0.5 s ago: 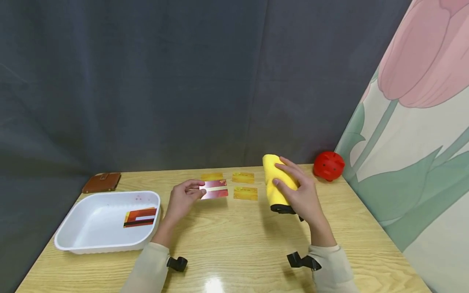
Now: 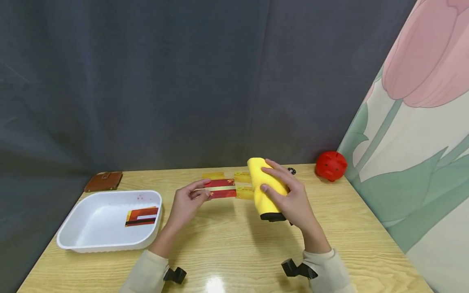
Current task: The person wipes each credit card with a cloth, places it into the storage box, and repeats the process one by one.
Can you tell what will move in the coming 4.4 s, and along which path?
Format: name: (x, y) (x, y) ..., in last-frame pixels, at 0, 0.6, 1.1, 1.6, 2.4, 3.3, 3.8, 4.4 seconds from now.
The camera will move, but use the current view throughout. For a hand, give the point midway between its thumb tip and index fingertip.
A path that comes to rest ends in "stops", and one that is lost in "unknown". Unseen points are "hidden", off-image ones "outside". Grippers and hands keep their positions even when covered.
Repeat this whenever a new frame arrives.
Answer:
yellow cloth with black edge: (266, 189) (239, 202) (239, 201) (258, 192) (273, 186) (272, 187) (272, 187) (258, 193)
left hand: (215, 187) (223, 188) (226, 189) (223, 188) (221, 187) (216, 190) (214, 182) (221, 189)
right hand: (267, 179) (238, 193) (239, 192) (259, 181) (275, 174) (273, 175) (274, 175) (259, 183)

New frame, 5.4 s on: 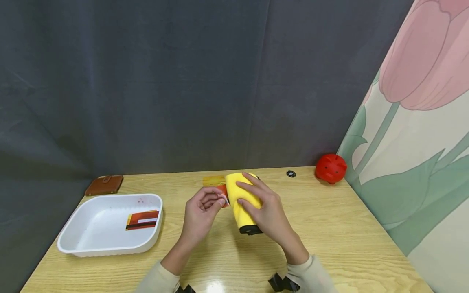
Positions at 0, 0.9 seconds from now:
yellow cloth with black edge: (243, 203) (271, 188)
red credit card: (223, 195) (217, 187)
left hand: (229, 197) (210, 187)
right hand: (243, 193) (273, 178)

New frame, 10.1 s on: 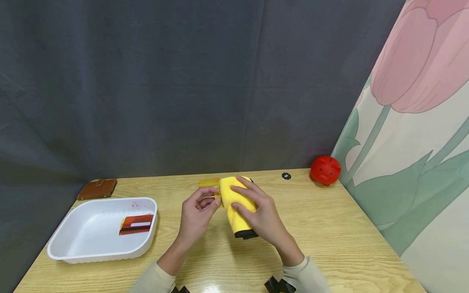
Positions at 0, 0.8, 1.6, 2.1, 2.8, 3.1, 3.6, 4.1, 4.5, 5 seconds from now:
yellow cloth with black edge: (237, 207) (260, 195) (271, 190) (271, 190) (271, 190) (271, 190) (270, 191) (250, 200) (238, 206) (237, 207)
yellow credit card: (218, 198) (230, 197) (224, 190) (228, 191) (222, 192) (219, 189) (221, 191) (223, 192) (217, 194) (217, 196)
left hand: (225, 197) (224, 195) (217, 191) (221, 193) (217, 194) (215, 190) (217, 191) (220, 192) (223, 193) (223, 195)
right hand: (237, 198) (262, 184) (273, 180) unknown

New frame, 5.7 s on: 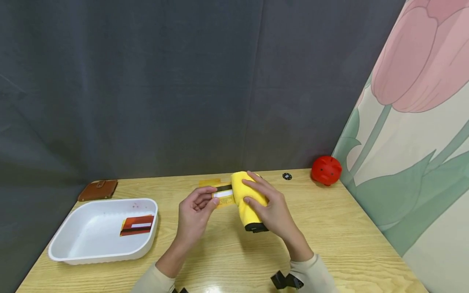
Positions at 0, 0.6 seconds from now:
yellow cloth with black edge: (249, 201) (271, 191)
yellow credit card: (224, 196) (213, 186)
left hand: (223, 195) (206, 185)
right hand: (249, 191) (273, 180)

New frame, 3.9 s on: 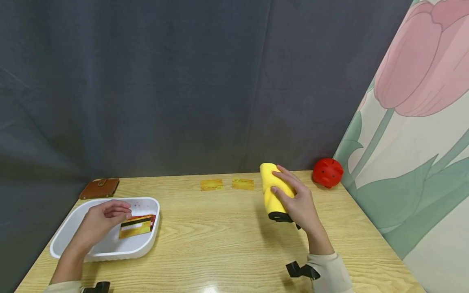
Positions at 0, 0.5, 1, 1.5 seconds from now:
left hand: (137, 211) (189, 183) (216, 170) (213, 178)

